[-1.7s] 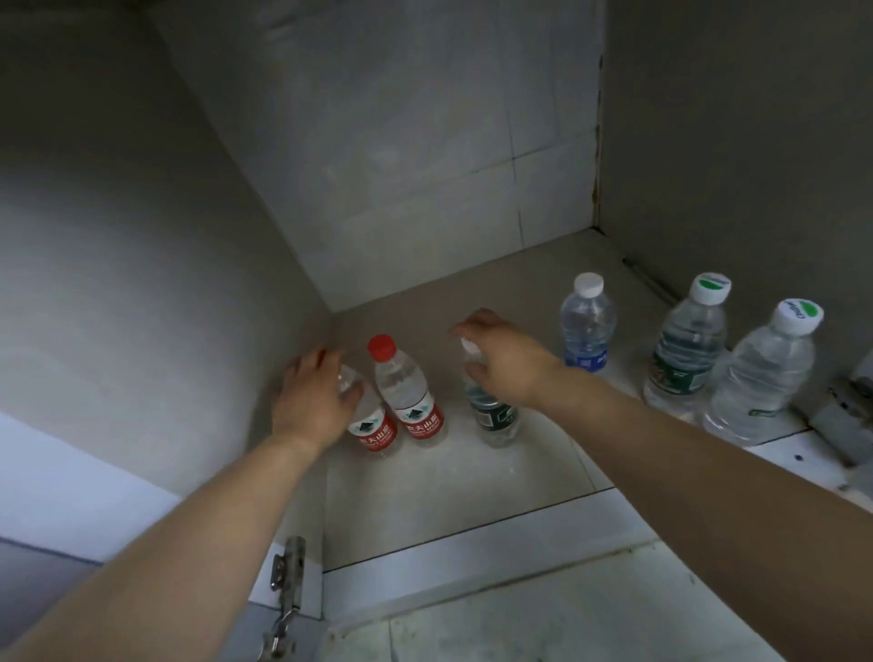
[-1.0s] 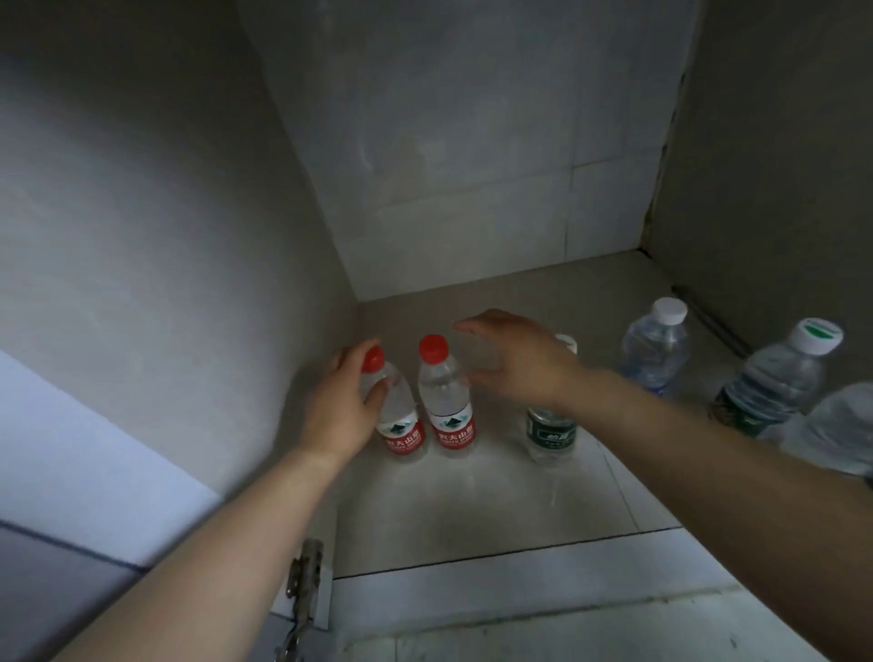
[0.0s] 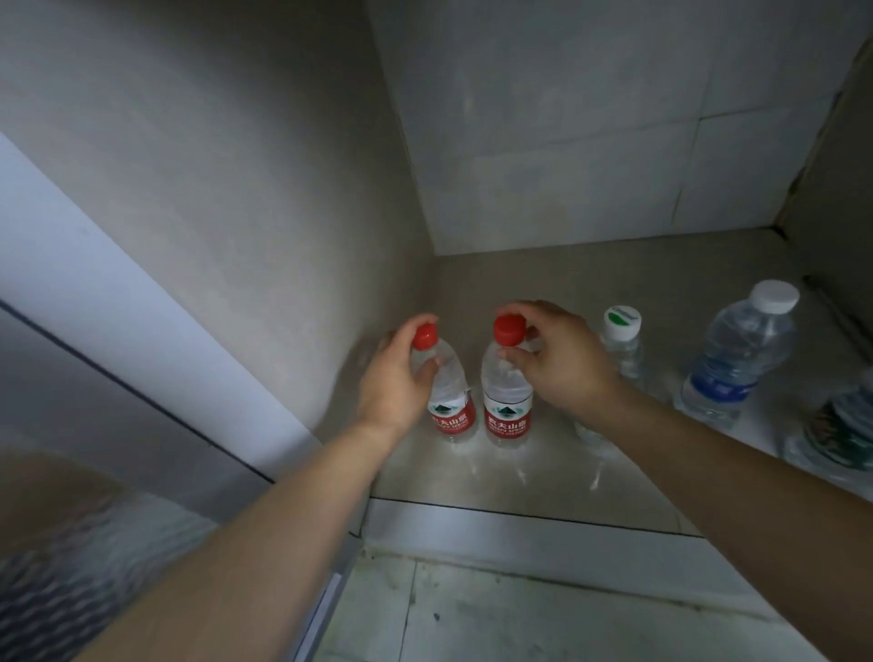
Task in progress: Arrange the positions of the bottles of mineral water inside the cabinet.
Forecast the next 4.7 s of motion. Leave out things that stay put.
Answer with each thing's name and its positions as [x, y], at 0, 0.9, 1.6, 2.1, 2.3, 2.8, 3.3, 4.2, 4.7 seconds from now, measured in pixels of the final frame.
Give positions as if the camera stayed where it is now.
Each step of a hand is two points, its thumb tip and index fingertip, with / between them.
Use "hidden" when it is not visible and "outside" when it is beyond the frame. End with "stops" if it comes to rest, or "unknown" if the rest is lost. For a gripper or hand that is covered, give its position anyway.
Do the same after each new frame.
red-capped water bottle: [445, 386] [427, 366] stops
red-capped water bottle: [507, 385] [480, 362] stops
green-label water bottle: [614, 371] [614, 371] [604, 388] [574, 401] [566, 403] [577, 408] [552, 412] [421, 418] [415, 420]
blue-label water bottle: [734, 358] [734, 358] [734, 358] [734, 358] [734, 358] [734, 358] [684, 376] [537, 367] [539, 366]
left hand: [438, 360]/[434, 317] [424, 348]/[412, 297] [459, 419]/[461, 357] [474, 499]/[470, 454] [476, 495]/[470, 450] [605, 383]/[582, 321] [557, 373]/[552, 358] [423, 382]/[419, 364] [419, 390]/[408, 364]
right hand: [503, 348]/[497, 314] [473, 349]/[469, 296] [601, 357]/[596, 305] [572, 358]/[570, 324] [555, 364]/[557, 324] [695, 337]/[702, 282] [671, 332]/[667, 299] [530, 321]/[531, 294] [531, 334]/[533, 291]

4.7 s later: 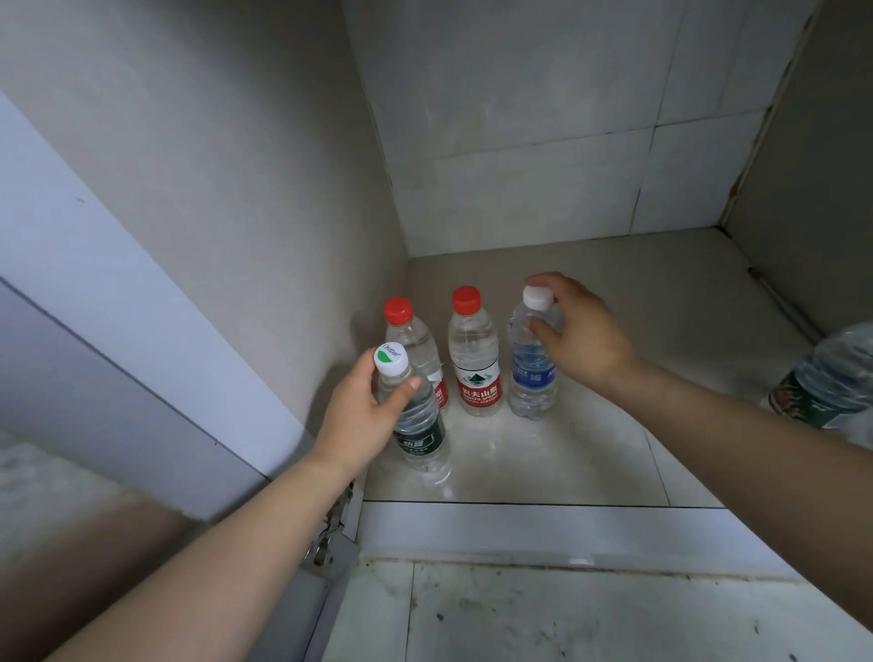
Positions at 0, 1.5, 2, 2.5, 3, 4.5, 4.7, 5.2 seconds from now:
green-label water bottle: [825, 384] [840, 380] [578, 406] [484, 413] [488, 407] [499, 401] [486, 398] [484, 399]
left hand: [421, 380]/[407, 356] [709, 427]/[687, 367] [592, 413]/[575, 355] [493, 409]/[477, 363] [500, 377]/[486, 343] [514, 373]/[523, 331] [508, 364]/[501, 323] [504, 365]/[492, 328]
right hand: [528, 321]/[527, 280] [868, 326]/[843, 294] [593, 360]/[576, 326] [555, 437]/[551, 393] [556, 498]/[549, 440] [574, 504]/[573, 449] [587, 504]/[585, 448] [572, 501]/[573, 446]

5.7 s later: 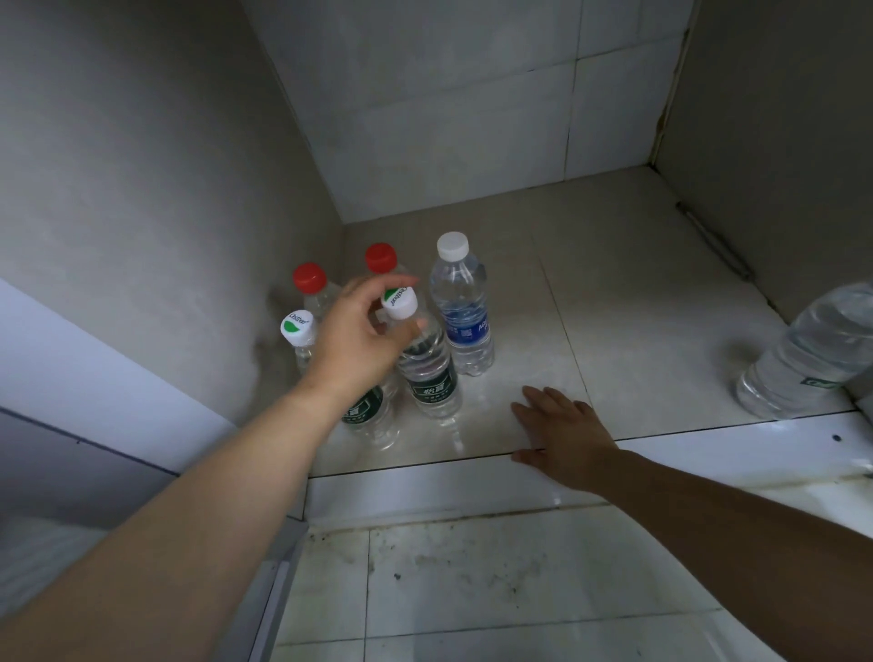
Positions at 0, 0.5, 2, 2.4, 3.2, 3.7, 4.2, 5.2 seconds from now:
green-label water bottle: [424, 360] [413, 368] [405, 367] [405, 367] [416, 370] [414, 368] [410, 368] [395, 353]
clear water bottle with small label: [809, 355] [809, 355] outside [783, 307] [466, 351] [463, 359] [471, 360] [462, 342]
left hand: [425, 321]/[418, 280] [404, 326]/[402, 288] [602, 432]/[591, 386] [584, 432]/[579, 388] [401, 338]/[402, 290] [402, 324]/[397, 287] [402, 327]/[396, 292] [412, 335]/[382, 245]
right hand: [511, 449]/[511, 396] [511, 449]/[511, 396] [803, 263]/[799, 224] [720, 288]/[712, 234] [470, 317]/[472, 277] [460, 322]/[451, 287] [465, 325]/[457, 289] [595, 314]/[604, 216]

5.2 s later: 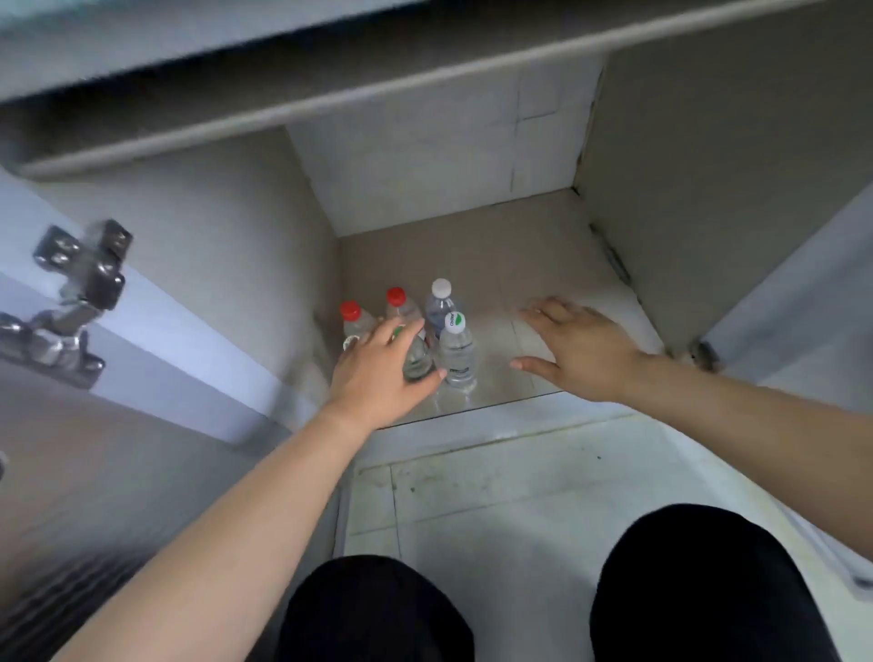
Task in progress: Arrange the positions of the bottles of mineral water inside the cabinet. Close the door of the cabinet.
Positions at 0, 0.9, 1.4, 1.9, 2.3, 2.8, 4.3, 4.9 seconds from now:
cabinet door: [96, 512] [96, 512] [96, 512] outside outside [306, 513] [458, 209] [591, 137]

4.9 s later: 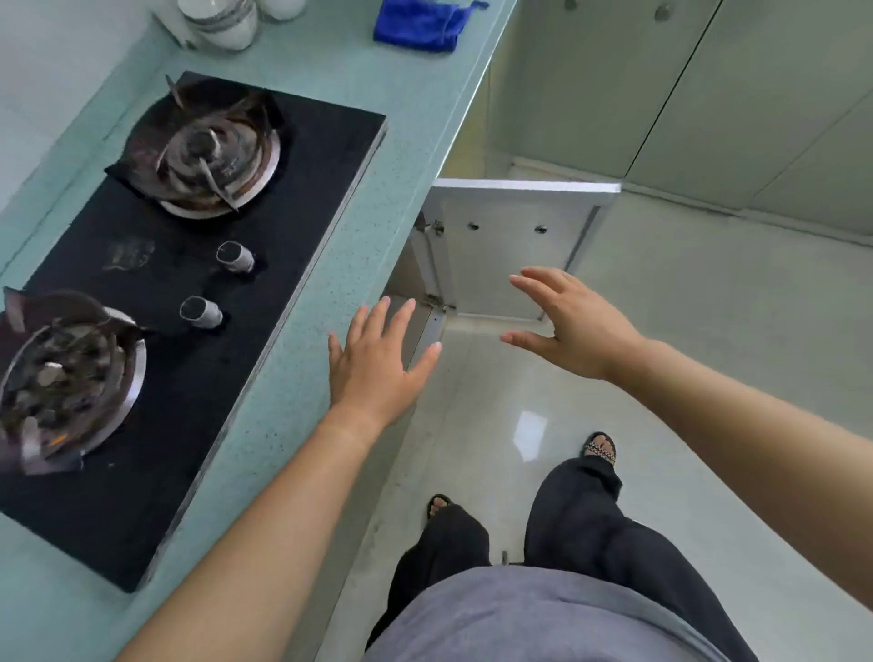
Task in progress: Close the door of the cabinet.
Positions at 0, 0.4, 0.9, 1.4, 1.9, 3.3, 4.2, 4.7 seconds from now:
cabinet door: [509, 246] [509, 246] [509, 246] [509, 246] [509, 246] [459, 301] [437, 311] [419, 294]
left hand: [434, 341]/[410, 294] [646, 219]/[605, 179] [616, 86]/[562, 80] [506, 53]/[453, 81] [504, 127]/[480, 165] [461, 250]/[453, 255] [432, 311]/[424, 319] [396, 307]/[390, 317]
right hand: [502, 334]/[512, 272] [747, 201]/[753, 134] [699, 51]/outside [538, 52]/[495, 29] [495, 92]/[450, 98] [423, 183]/[399, 187] [401, 215]/[380, 216] [399, 217]/[378, 217]

